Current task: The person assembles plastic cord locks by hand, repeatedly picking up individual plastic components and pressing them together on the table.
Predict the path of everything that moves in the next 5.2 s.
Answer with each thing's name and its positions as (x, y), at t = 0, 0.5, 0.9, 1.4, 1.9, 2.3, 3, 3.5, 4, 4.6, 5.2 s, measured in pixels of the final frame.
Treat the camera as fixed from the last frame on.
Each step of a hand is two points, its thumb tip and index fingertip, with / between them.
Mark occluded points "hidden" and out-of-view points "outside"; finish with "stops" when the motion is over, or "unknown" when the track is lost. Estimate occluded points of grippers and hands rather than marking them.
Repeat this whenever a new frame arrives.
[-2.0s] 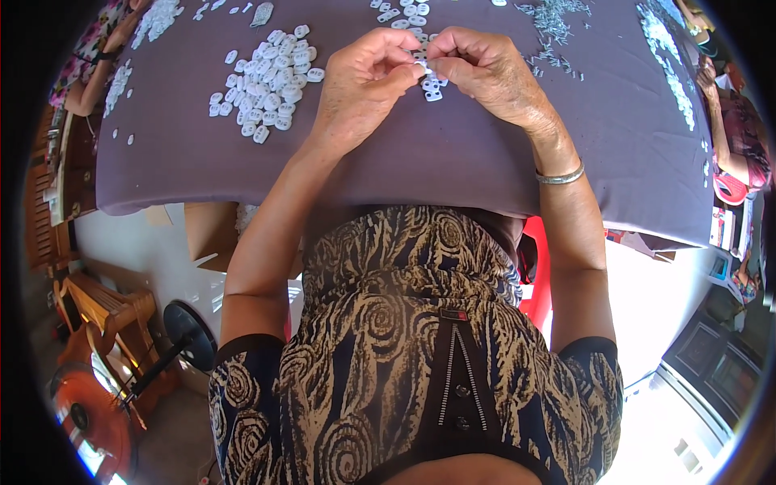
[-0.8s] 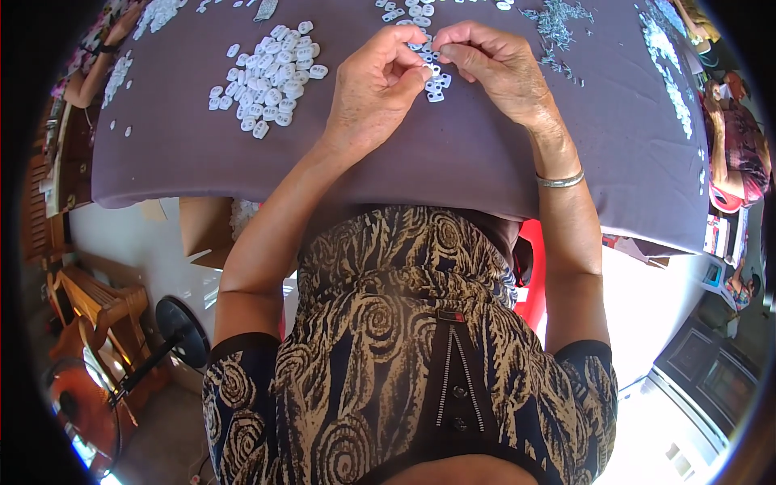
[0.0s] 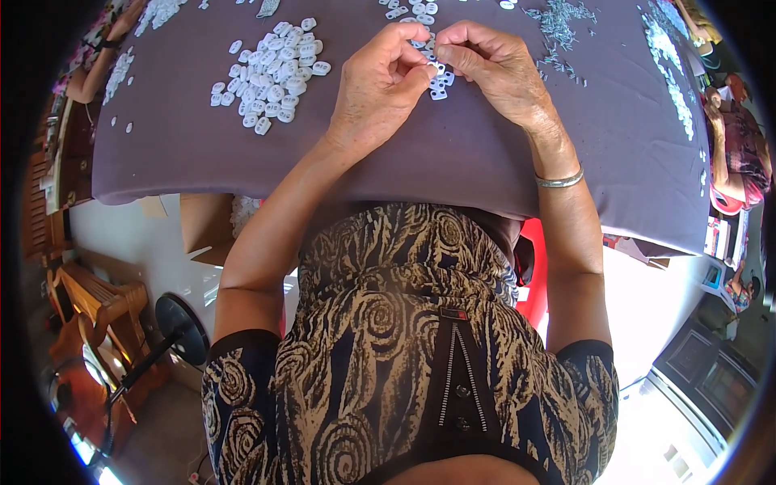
white plastic cord lock body: (438, 68) (434, 69) (422, 59) (407, 48) (399, 39) (402, 42) (433, 65) (433, 62) (426, 56) (431, 58) (431, 61)
left hand: (431, 70)/(428, 40) (431, 71)/(426, 41) (427, 66)/(419, 30) (399, 46)/(396, 11) (389, 42)/(385, 12) (393, 46)/(390, 14) (425, 66)/(423, 33) (426, 66)/(423, 31) (425, 63)/(417, 30) stops
right hand: (442, 48)/(435, 49) (436, 55)/(434, 54) (432, 48)/(437, 54) (451, 41)/(446, 41) (421, 78)/(420, 67) (434, 64)/(437, 65) (437, 47)/(428, 47) (433, 48)/(427, 48) (431, 48)/(428, 48) (432, 44)/(427, 47) (436, 44)/(428, 47)

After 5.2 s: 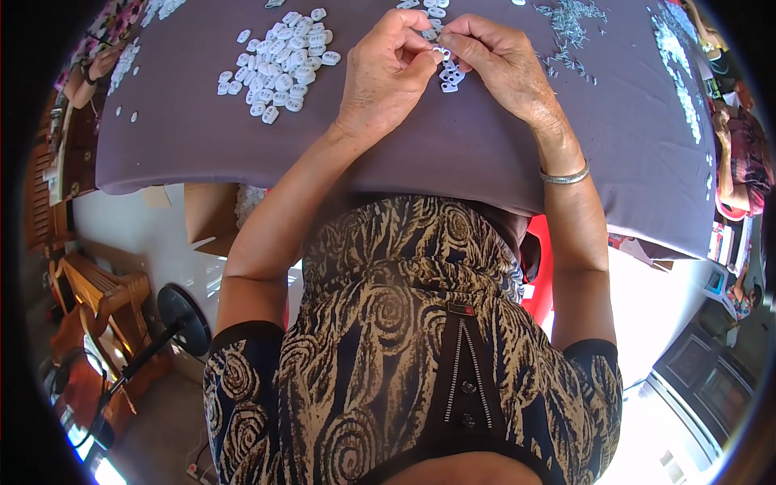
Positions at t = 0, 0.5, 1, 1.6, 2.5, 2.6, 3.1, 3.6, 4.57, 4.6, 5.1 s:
right hand: (448, 37)/(440, 39) (447, 42)/(447, 37) (441, 40)/(443, 38) (463, 29)/(449, 43) (449, 41)/(447, 48) (448, 41)/(446, 47) (440, 35)/(442, 40) (465, 14)/(448, 43) (445, 37)/(444, 41) stops

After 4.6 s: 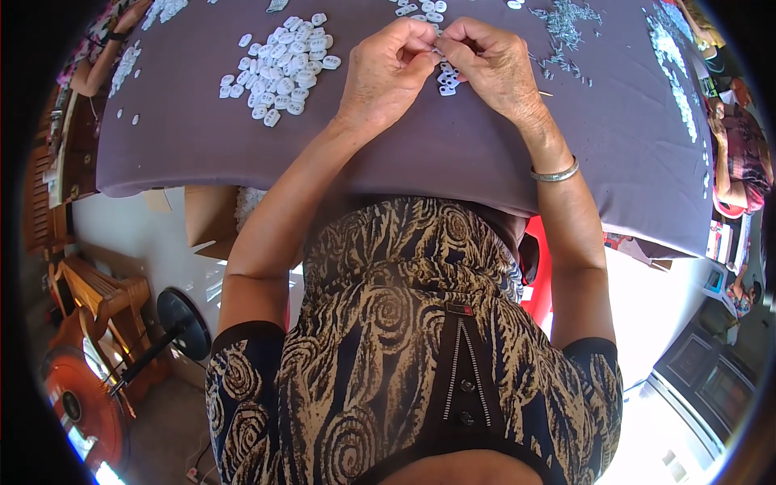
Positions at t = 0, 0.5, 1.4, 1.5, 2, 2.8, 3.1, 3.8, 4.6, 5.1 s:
white plastic cord lock body: (436, 51) (435, 47) (441, 48) (440, 49) (443, 52) (441, 54) (442, 53) (441, 51) (398, 21) (397, 20)
left hand: (435, 56)/(436, 41) (434, 51)/(433, 33) (433, 51)/(437, 42) (432, 53)/(436, 44) (432, 56)/(437, 47) (437, 53)/(433, 44) (435, 56)/(432, 44) (432, 52)/(431, 41) (386, 24)/(383, 8) (384, 23)/(381, 7)
right hand: (442, 40)/(441, 44) (443, 38)/(441, 43) (461, 37)/(458, 42) (452, 34)/(452, 41) (446, 34)/(449, 43) (446, 36)/(448, 46) (448, 35)/(449, 47) (470, 18)/(462, 40) (423, 66)/(418, 52) (416, 79)/(409, 60)

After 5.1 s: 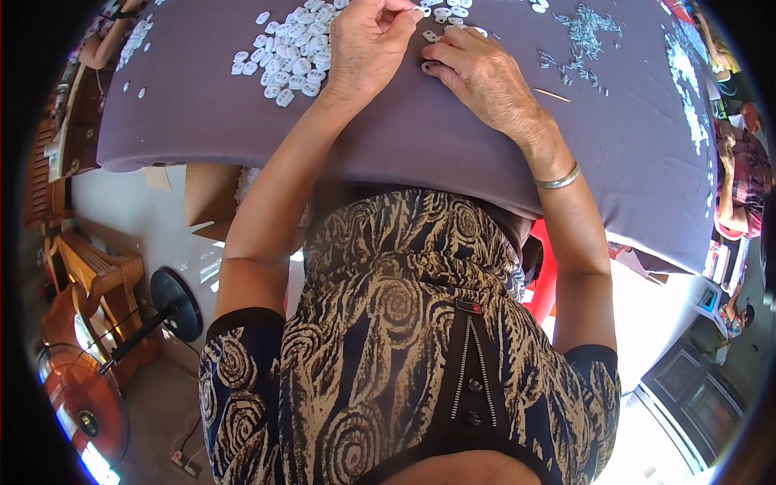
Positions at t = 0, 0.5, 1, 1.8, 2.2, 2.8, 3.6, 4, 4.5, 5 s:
white plastic cord lock body: (423, 11) (441, 25) (441, 26) (442, 31) (452, 40) (470, 58) stops
white oval plastic cord lock cap: (429, 67) (475, 35) (502, 55) (488, 50) (501, 55) (480, 35) (476, 39) stops
left hand: (410, 13)/outside (430, 25)/(430, 5) (432, 26)/(431, 9) (436, 30)/(437, 11) (449, 43)/(450, 18) (464, 58)/(463, 28) unknown
right hand: (436, 71)/(432, 52) (477, 35)/(472, 26) (504, 53)/(509, 47) (495, 52)/(500, 45) (505, 52)/(501, 41) (494, 33)/(484, 25) (488, 37)/(480, 29) stops

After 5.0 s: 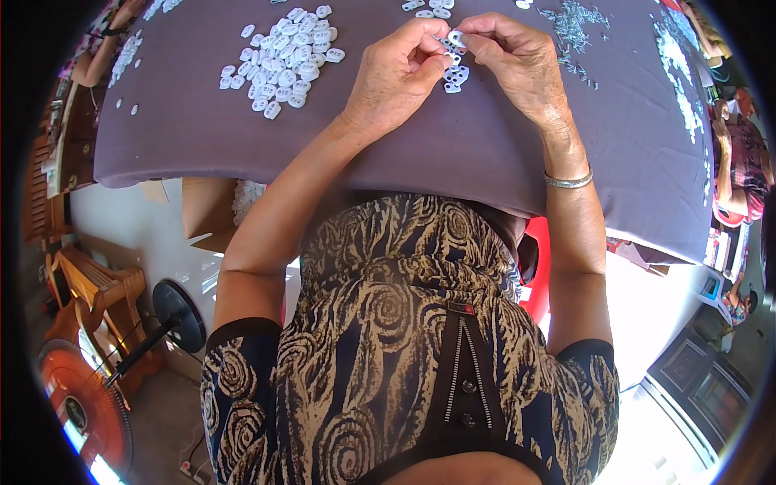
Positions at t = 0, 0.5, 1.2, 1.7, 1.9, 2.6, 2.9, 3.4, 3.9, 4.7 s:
white plastic cord lock body: (452, 58) (455, 60) (455, 61) (456, 61) (456, 61) (440, 48) (427, 41) (422, 46) (427, 44) (450, 48)
white oval plastic cord lock cap: (456, 39) (456, 40) (459, 40) (460, 40) (461, 42) (479, 27) (520, 46) (500, 86) stops
left hand: (446, 60)/(449, 36) (446, 60)/(447, 27) (444, 61)/(451, 18) (443, 60)/(456, 18) (447, 62)/(457, 32) (436, 48)/(449, 40) (423, 41)/(434, 33) (413, 47)/(424, 43) (419, 46)/(431, 36) (441, 52)/(441, 17)
right hand: (469, 37)/(459, 30) (470, 37)/(461, 30) (472, 40)/(463, 37) (475, 40)/(465, 36) (474, 41)/(464, 37) (494, 28)/(489, 26) (527, 39)/(518, 37) (502, 65)/(506, 66) (481, 35)/(482, 25) (461, 33)/(452, 29)

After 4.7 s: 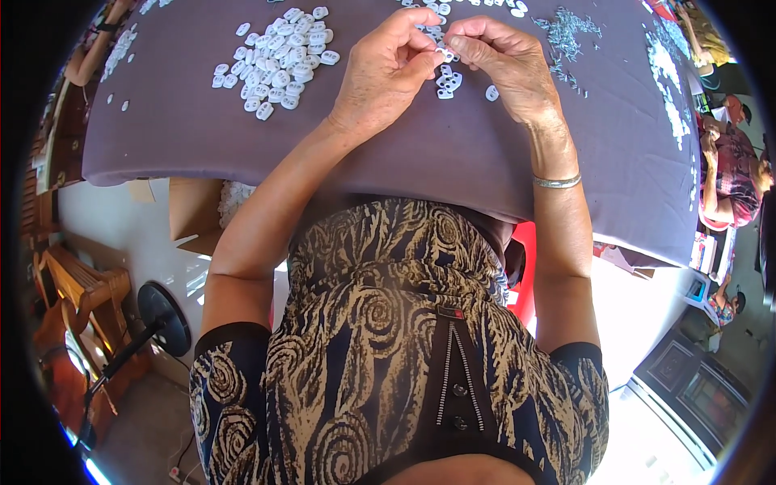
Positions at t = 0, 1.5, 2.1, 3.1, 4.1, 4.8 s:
white plastic cord lock body: (445, 55) (452, 52) (444, 52) (452, 56) (449, 56) (459, 65)
white oval plastic cord lock cap: (492, 92) (492, 92) (492, 92) (453, 34) (449, 45) (461, 56)
left hand: (436, 58)/(438, 23) (447, 55)/(440, 22) (436, 55)/(430, 26) (447, 56)/(441, 18) (444, 55)/(438, 20) (457, 63)/(460, 37)
right hand: (457, 40)/(448, 35) (460, 45)/(458, 50) (503, 81)/(503, 71) (468, 27)/(460, 23) (460, 46)/(456, 41) (456, 75)/(461, 49)

